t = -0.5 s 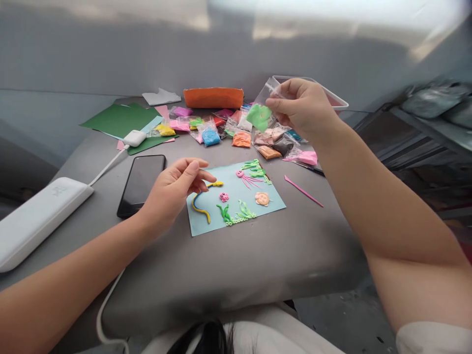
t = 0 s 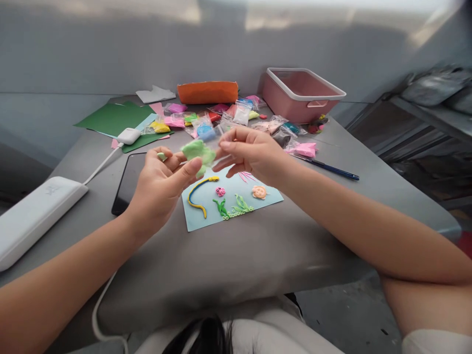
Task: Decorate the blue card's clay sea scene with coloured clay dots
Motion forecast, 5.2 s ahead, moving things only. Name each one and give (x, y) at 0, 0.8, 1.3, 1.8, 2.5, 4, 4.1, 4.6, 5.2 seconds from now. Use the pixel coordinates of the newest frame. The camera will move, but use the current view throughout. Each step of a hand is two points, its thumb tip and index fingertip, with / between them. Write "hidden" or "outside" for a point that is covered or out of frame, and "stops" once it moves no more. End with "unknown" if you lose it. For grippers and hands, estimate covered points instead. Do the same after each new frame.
bag of light green clay: (201, 151) (212, 167) (214, 171) (209, 175) (210, 204) (213, 205) (210, 200) (214, 201) (218, 194)
small light green clay piece: (162, 156) (191, 181) (185, 176) (182, 172) (193, 179) hidden hidden hidden hidden
left hand: (204, 158)/(172, 156) (230, 201)/(200, 191) (229, 192)/(193, 186) (224, 192)/(189, 183) (235, 222)/(222, 199) (239, 222)/(229, 183) (231, 204)/(226, 177) (230, 192)/(220, 181) (218, 180)/(209, 187)
right hand: (217, 143)/(224, 146) (227, 195)/(228, 203) (222, 197)/(230, 202) (236, 173)/(247, 183) (230, 178)/(238, 182) (227, 196)/(223, 203) (231, 193)/(223, 200) (227, 191)/(223, 190) (228, 179)/(235, 186)

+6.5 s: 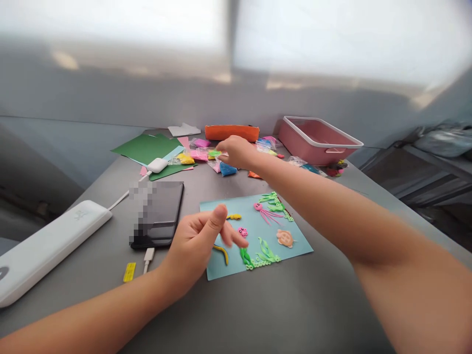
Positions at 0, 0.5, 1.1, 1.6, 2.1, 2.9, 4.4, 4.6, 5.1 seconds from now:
bag of darker green clay: (215, 154) (206, 134) (246, 213) (243, 216) (257, 221) (261, 219) (259, 241) (261, 245) (264, 249)
left hand: (235, 202)/(231, 243) (232, 205)/(230, 236) (244, 207)/(230, 215) (231, 208)/(215, 203) (264, 259)/(255, 266) (251, 242)/(243, 269) (272, 253)/(254, 235) (274, 255)/(256, 241) (274, 259)/(251, 235)

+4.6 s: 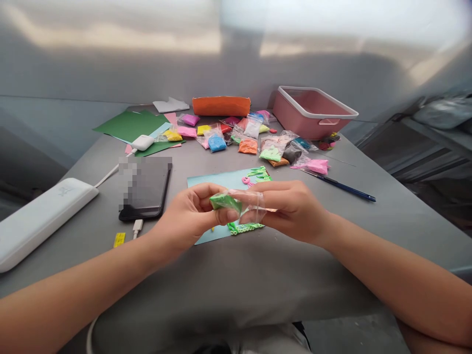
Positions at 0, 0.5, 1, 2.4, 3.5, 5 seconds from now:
bag of darker green clay: (232, 204) (235, 208) (234, 205) (223, 183) (221, 199) (229, 208)
left hand: (247, 214)/(233, 205) (249, 219)/(230, 201) (242, 201)/(237, 190) (227, 183)/(219, 170) (236, 196)/(224, 194) (240, 207)/(222, 192)
right hand: (243, 214)/(222, 204) (244, 217)/(230, 212) (243, 217)/(229, 206) (253, 170)/(249, 170) (236, 202)/(242, 203) (243, 196)/(248, 193)

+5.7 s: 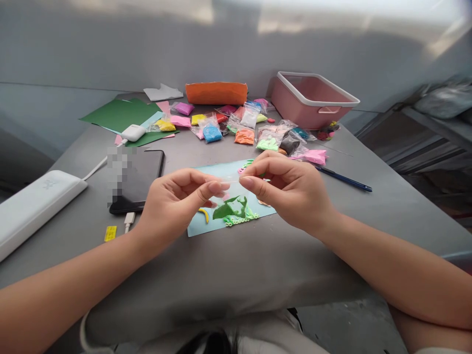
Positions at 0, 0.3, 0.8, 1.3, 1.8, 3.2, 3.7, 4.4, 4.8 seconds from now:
bag of darker green clay: (227, 201) (229, 204) (237, 154) (263, 128) stops
blue card with clay sea scene: (235, 194) (235, 194) (235, 194) (235, 195) (236, 201) (233, 201) (224, 199) stops
pink sculpting tool: hidden hidden hidden (312, 193) (312, 193) (301, 184) (299, 154) (268, 199) (273, 201)
left hand: (228, 181)/(222, 191) (233, 190)/(225, 198) (235, 206)/(227, 181) (232, 222)/(222, 181) (215, 246)/(227, 191) (207, 178)/(207, 192) (228, 187)/(217, 185) (244, 191)/(238, 169) (242, 196)/(236, 183)
right hand: (238, 182)/(241, 187) (234, 191)/(239, 196) (250, 130)/(255, 138) (286, 98)/(284, 103) (255, 129)/(258, 138) (307, 192)/(298, 186) (283, 163)/(281, 166) (244, 193)/(237, 197) (246, 195)/(241, 204)

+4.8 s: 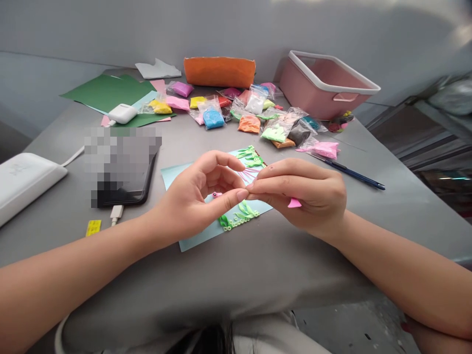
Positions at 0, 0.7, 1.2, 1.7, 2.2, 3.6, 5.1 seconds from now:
pink sculpting tool: (291, 200) (293, 194) (295, 201) (298, 209) (330, 214) (322, 182) (262, 200)
tiny green clay dot: hidden hidden hidden hidden (251, 198) (244, 187) (229, 221)
left hand: (248, 192)/(241, 175) (239, 173)/(232, 168) (245, 169)/(239, 180) (258, 207)/(254, 198) (258, 200)/(258, 203) (262, 185)/(248, 193) (225, 170)/(229, 170)
right hand: (253, 190)/(247, 201) (250, 193)/(254, 200) (248, 198)/(256, 203) (252, 198)/(249, 204) (322, 211)/(263, 176) (298, 188)/(276, 193) (246, 205)/(246, 224)

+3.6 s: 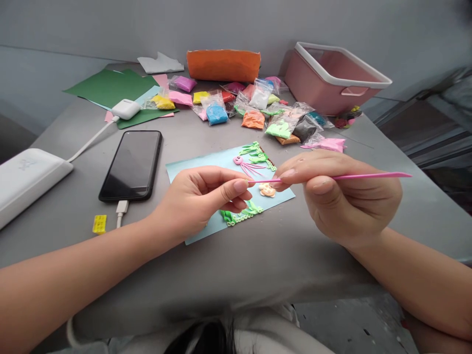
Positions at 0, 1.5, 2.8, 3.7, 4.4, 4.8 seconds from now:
pink sculpting tool: (332, 178) (269, 197) (283, 214) (305, 200) (300, 197) (307, 217)
tiny green clay dot: (250, 183) (234, 217) hidden hidden hidden hidden
left hand: (268, 181)/(253, 190) (230, 166)/(233, 166) (252, 200)/(259, 186) (261, 198)/(250, 187) (248, 171)/(248, 175) (274, 208)/(266, 214)
right hand: (306, 184)/(283, 190) (251, 202)/(251, 220) (253, 201)/(250, 205) (273, 183)/(271, 189) (257, 193)/(257, 200) (259, 201)/(253, 204)

